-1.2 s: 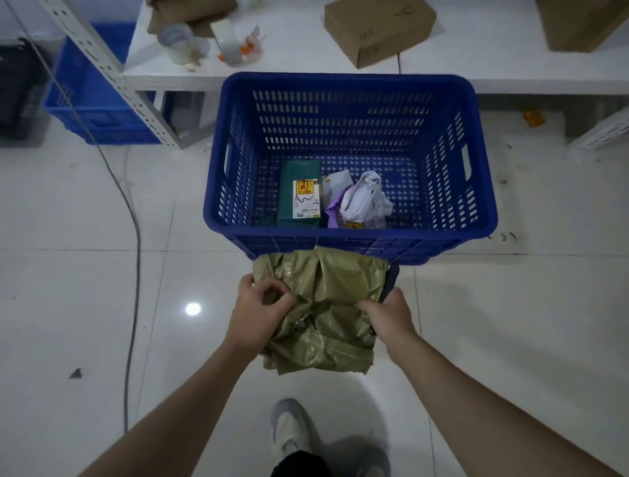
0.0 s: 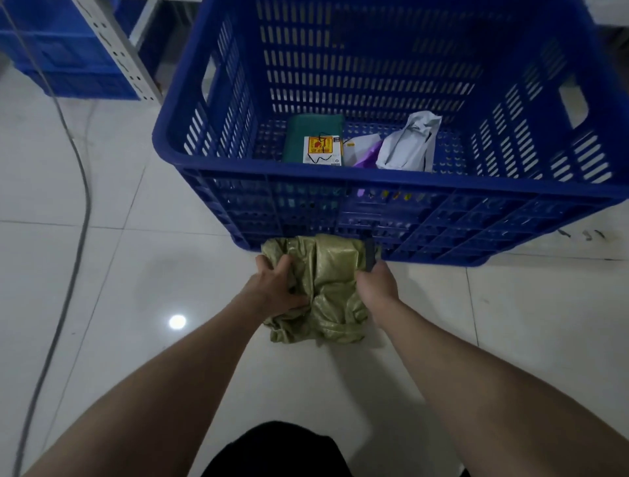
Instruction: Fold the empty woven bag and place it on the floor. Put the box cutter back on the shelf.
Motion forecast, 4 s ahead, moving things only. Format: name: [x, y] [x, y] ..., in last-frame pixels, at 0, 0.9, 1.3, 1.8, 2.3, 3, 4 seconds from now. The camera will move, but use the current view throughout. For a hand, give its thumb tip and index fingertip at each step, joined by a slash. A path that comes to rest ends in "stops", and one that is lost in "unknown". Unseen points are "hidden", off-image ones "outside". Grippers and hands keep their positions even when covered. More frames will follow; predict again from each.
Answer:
olive green woven bag: [316, 288] [325, 299] hidden hidden hidden hidden hidden
black box cutter: [370, 259] [358, 265] [426, 177] hidden hidden hidden hidden
left hand: [311, 301]/[290, 262] [295, 257]/[293, 251] [301, 170]/[302, 176] unknown
right hand: [362, 271]/[362, 267] [354, 289]/[350, 277] [425, 220]/[412, 209] unknown

